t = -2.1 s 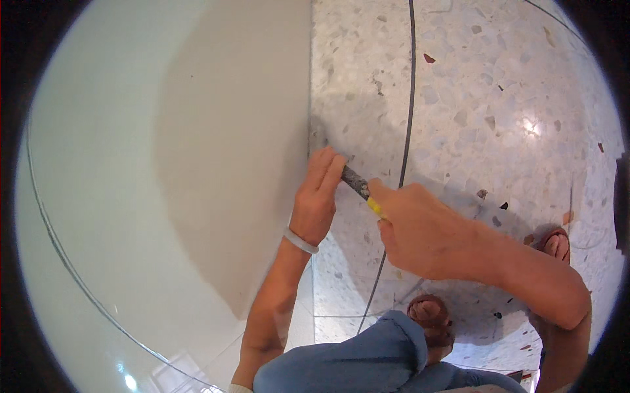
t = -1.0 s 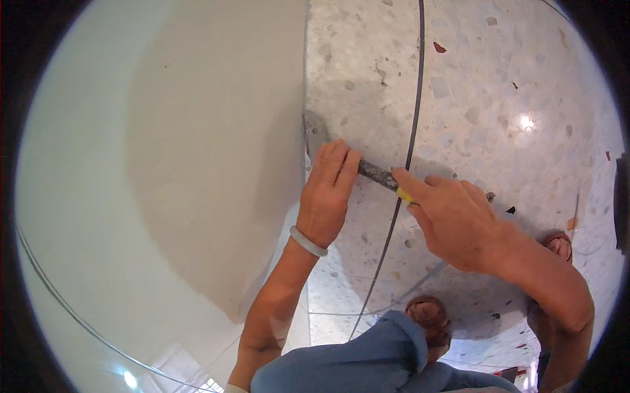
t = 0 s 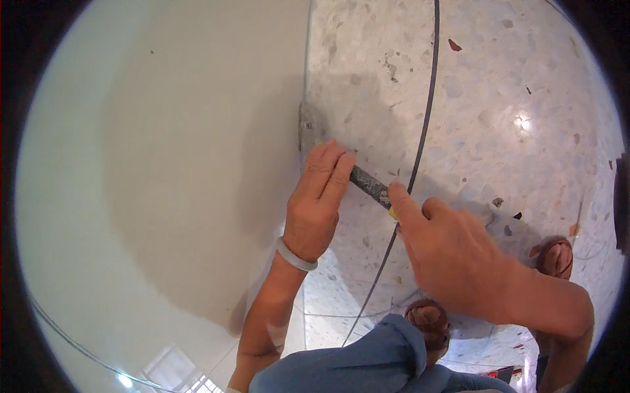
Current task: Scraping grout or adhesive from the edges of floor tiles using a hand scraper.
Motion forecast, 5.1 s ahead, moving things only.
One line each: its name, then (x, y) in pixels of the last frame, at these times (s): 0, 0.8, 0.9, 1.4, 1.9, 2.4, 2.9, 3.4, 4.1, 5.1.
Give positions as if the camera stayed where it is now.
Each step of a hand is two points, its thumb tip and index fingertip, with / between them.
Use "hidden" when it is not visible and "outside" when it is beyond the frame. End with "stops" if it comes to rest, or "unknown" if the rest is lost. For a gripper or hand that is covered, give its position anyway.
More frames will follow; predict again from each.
hand scraper with yellow and black handle: (362, 180) (367, 179) (366, 175) (400, 167) (385, 159) (380, 158) (380, 157) (380, 155) (381, 153) (383, 161)
left hand: (335, 178)/(352, 154) (338, 181)/(353, 157) (330, 179)/(334, 150) (313, 169)/(316, 134) (352, 173)/(373, 139) (361, 171)/(374, 139) (361, 164)/(373, 138) (360, 162)/(373, 136) (358, 160)/(373, 135) (363, 169)/(373, 145)
right hand: (413, 238)/(403, 195) (411, 232)/(407, 194) (418, 237)/(414, 199) (455, 226)/(452, 185) (430, 199)/(425, 165) (425, 195)/(420, 167) (423, 195)/(419, 165) (424, 192)/(421, 164) (429, 188)/(425, 163) (432, 194)/(427, 166)

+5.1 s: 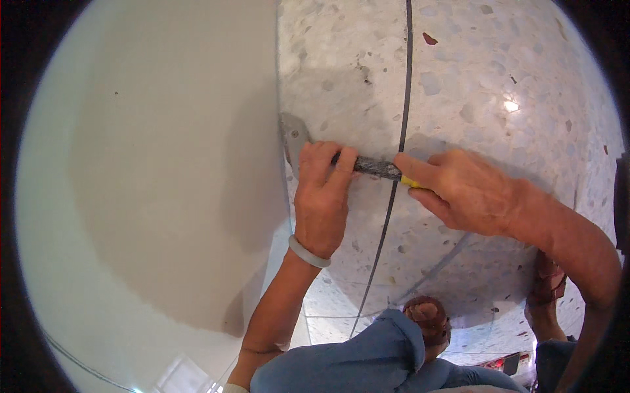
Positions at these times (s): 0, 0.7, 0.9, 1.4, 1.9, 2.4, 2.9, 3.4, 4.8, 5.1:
hand scraper with yellow and black handle: (364, 165) (364, 197) (366, 204) (364, 223) (363, 240) (361, 240) (403, 243) (411, 245) stops
left hand: (345, 174)/(352, 150) (350, 208)/(354, 185) (352, 215)/(352, 193) (351, 233)/(352, 213) (351, 248)/(352, 228) (344, 250)/(343, 232) (318, 222)/(286, 199) (319, 222)/(293, 198) (356, 381)/(357, 374) (362, 380)/(363, 373)
right hand: (417, 195)/(410, 167) (412, 223)/(402, 195) (412, 232)/(403, 204) (409, 249)/(398, 220) (407, 262)/(393, 235) (407, 264)/(394, 239) (457, 274)/(444, 246) (460, 275)/(444, 248) (290, 106)/(290, 98) (287, 103)/(288, 95)

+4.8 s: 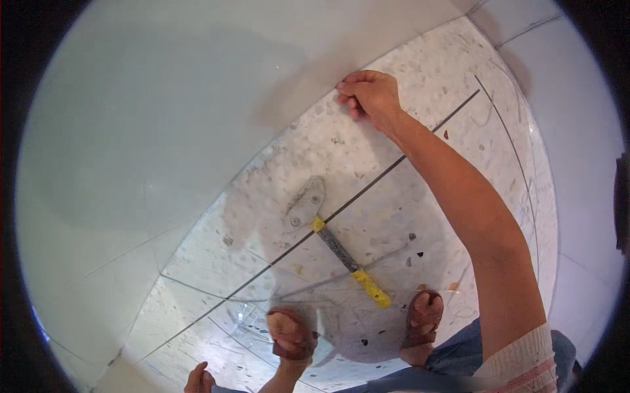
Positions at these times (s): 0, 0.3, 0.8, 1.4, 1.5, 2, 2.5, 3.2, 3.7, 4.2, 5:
right hand: (338, 90)/(342, 86) (337, 87)/(342, 84) (339, 84)/(343, 83) (336, 87)/(342, 86) (337, 86)/(342, 86) (337, 88)/(336, 93) (345, 86)/(346, 85) (344, 83)/(348, 81) (342, 83)/(347, 83) (339, 89)/(345, 87) (352, 84)/(356, 96)

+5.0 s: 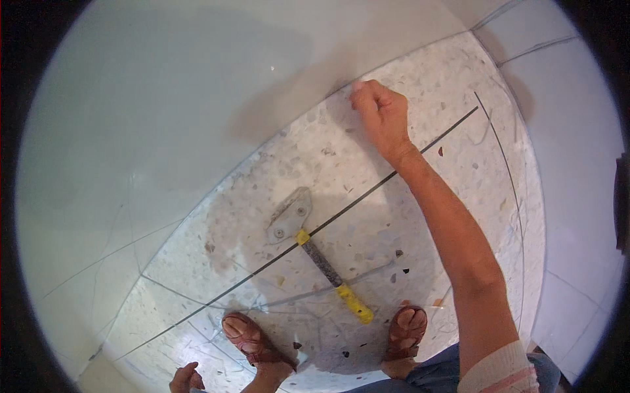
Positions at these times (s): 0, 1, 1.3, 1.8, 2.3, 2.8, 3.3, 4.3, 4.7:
left hand: (195, 373)/(194, 364) (197, 380)/(196, 368) (196, 378)/(197, 367) (201, 370)/(201, 361) (201, 375)/(201, 365) (201, 377)/(201, 368) (202, 378)/(203, 369) (205, 376)/(204, 366) (208, 377)/(205, 366)
right hand: (352, 93)/(355, 106) (326, 120)/(344, 128) (327, 117)/(348, 128) (317, 131)/(336, 136) (327, 113)/(341, 120) (327, 116)/(337, 119) (330, 115)/(340, 116) (340, 98)/(346, 95) (334, 114)/(339, 104)

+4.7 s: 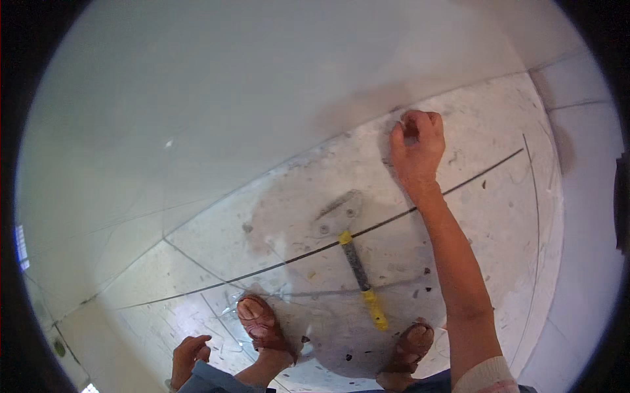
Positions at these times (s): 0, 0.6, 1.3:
hand scraper with yellow and black handle: (355, 263) (354, 260) (397, 271)
left hand: (208, 351)/(208, 340) (202, 336)/(204, 325) (327, 144)/(350, 125)
right hand: (397, 126)/(404, 118) (348, 264)/(364, 250) (386, 286)/(399, 277)

